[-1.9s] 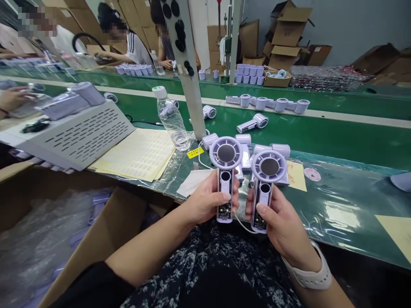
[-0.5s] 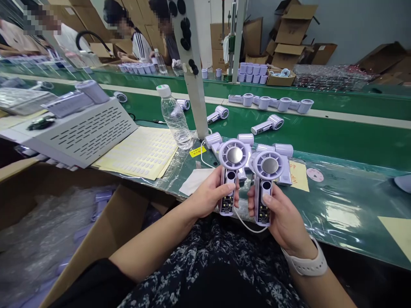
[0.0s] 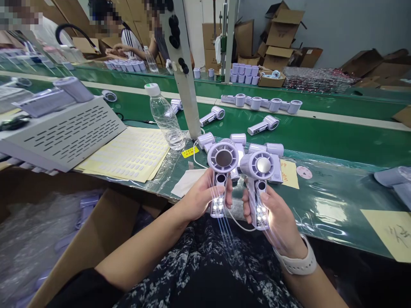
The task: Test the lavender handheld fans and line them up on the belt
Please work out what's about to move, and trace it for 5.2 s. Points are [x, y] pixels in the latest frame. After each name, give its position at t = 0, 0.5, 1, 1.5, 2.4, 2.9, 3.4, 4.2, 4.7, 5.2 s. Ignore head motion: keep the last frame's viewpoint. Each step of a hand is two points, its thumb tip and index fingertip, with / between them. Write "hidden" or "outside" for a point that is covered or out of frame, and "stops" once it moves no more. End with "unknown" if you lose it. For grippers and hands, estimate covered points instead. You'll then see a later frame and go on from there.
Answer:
lavender handheld fan: [221, 175] [230, 183] [232, 183] [234, 183] [233, 217] hidden hidden [391, 180] stops
lavender handheld fan: [259, 186] [262, 189] [270, 191] [281, 196] [280, 223] [277, 204] [275, 188] outside stops
lavender handheld fan: [213, 115] [213, 115] [213, 115] [213, 115] [213, 115] [213, 115] [213, 115] [213, 115] [219, 104] [228, 87]
lavender handheld fan: [264, 125] [264, 125] [264, 125] [264, 125] [264, 125] [264, 125] [264, 125] [264, 125] [264, 125] [256, 106]
white wiping cloth: [186, 182] [186, 182] [186, 182] [186, 182] [186, 182] hidden hidden [196, 177] [189, 173] [184, 167]
left hand: [230, 188]/[227, 182] [224, 175]/[225, 178] [240, 197]/[240, 180] [236, 187]/[243, 177] [241, 213]/[241, 202] unknown
right hand: [258, 190]/[248, 191] [271, 181]/[251, 184] [280, 183]/[263, 189] [293, 186]/[273, 188] [256, 233]/[268, 200] unknown

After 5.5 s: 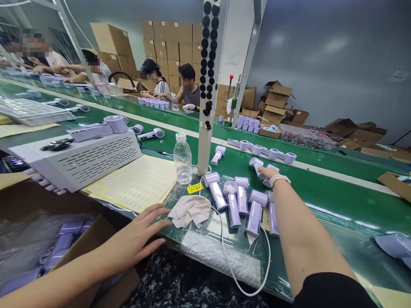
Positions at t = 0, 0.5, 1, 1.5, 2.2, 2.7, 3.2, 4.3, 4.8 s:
lavender handheld fan: [258, 166] [238, 218] [206, 217] [217, 212] [206, 210] [210, 214] [206, 210] [208, 219] [223, 220]
lavender handheld fan: [272, 171] [250, 206] [226, 214] [238, 208] [227, 205] [229, 208] [223, 204] [229, 209] [239, 215]
white charging cable: [247, 293] [247, 293] [257, 296] outside outside outside outside outside outside
left hand: [165, 233]/[176, 225] [229, 209]/[237, 212] [191, 204]/[213, 208] [196, 190]/[225, 211] [188, 194]/[217, 212] [190, 205]/[221, 218] [186, 197]/[216, 210] [223, 229]/[219, 212] [231, 239]/[226, 219]
right hand: [254, 167]/[257, 166] [224, 243]/[224, 226] [265, 229]/[260, 228] [229, 258]/[235, 289] [234, 246]/[232, 270] [236, 247]/[235, 274] [228, 257]/[227, 280] [232, 266]/[231, 274] unknown

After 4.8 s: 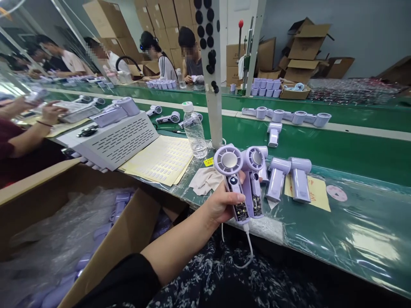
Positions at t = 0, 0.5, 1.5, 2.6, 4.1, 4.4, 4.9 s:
lavender handheld fan: [232, 178] [228, 178] [239, 173] [249, 184] [246, 181] [251, 187] [254, 195]
lavender handheld fan: [254, 177] [251, 170] [304, 193] [296, 202] [298, 203] [300, 204] [309, 208]
left hand: [245, 199]/[240, 183] [212, 174]/[240, 182] [237, 169]/[249, 169] [258, 201]/[256, 190] [256, 196]/[255, 186] [262, 201]/[254, 187] [253, 193]/[251, 189]

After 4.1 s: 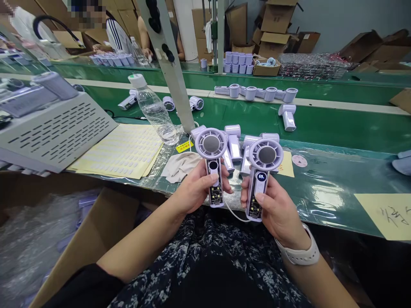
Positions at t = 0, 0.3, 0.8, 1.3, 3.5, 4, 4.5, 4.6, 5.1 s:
lavender handheld fan: [213, 163] [218, 168] [222, 176] [231, 176] [199, 201] [329, 162] [380, 169] stops
lavender handheld fan: [261, 175] [261, 177] [269, 179] [267, 178] [315, 197] [350, 164] [401, 167] stops
lavender handheld fan: [223, 148] [223, 148] [223, 148] [223, 148] [223, 148] [219, 145] [188, 150] [177, 148] [200, 151]
lavender handheld fan: [288, 116] [288, 116] [288, 116] [288, 116] [288, 116] [288, 116] [337, 96] [329, 95] [217, 148]
left hand: [222, 176]/[223, 166] [226, 179]/[223, 167] [217, 172]/[220, 169] [236, 197]/[235, 169] [192, 187]/[193, 138] [242, 158]/[240, 152] [187, 149]/[179, 130] [184, 156]/[171, 131] [186, 139]/[207, 138]
right hand: [254, 191]/[249, 180] [258, 192]/[252, 183] [274, 183]/[256, 181] [279, 178]/[264, 174] [297, 202]/[311, 145] [342, 166]/[366, 147] [314, 125]/[319, 123] [311, 122]/[314, 121] [238, 168]/[226, 164]

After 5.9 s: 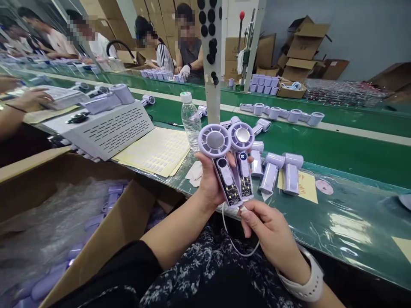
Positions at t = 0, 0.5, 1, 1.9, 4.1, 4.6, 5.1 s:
lavender handheld fan: [220, 161] [218, 165] [217, 169] [210, 161] [241, 190] [243, 183] [239, 194]
lavender handheld fan: [243, 157] [236, 159] [234, 160] [226, 153] [260, 188] [263, 186] [336, 219]
white charging cable: [243, 255] [239, 255] [242, 258] [244, 254] [265, 235] [272, 231] [272, 231]
left hand: [199, 149]/[234, 168] [196, 153]/[230, 171] [193, 151]/[227, 170] [188, 156]/[224, 169] [224, 168]/[248, 199] [231, 160]/[249, 194] [246, 188]/[249, 172]
right hand: [241, 208]/[242, 225] [234, 207]/[234, 225] [237, 210]/[232, 224] [262, 194]/[259, 206] [272, 199]/[277, 206] unknown

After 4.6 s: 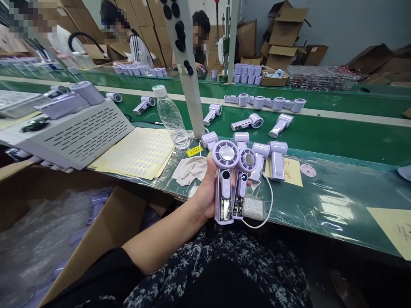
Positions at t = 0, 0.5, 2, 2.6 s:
lavender handheld fan: [225, 178] [220, 190] [219, 169] [227, 168]
lavender handheld fan: [243, 179] [307, 204] [274, 190] [277, 187]
left hand: [210, 156]/[232, 188] [226, 184]/[231, 166] [227, 182]/[228, 172] [237, 181]/[235, 171]

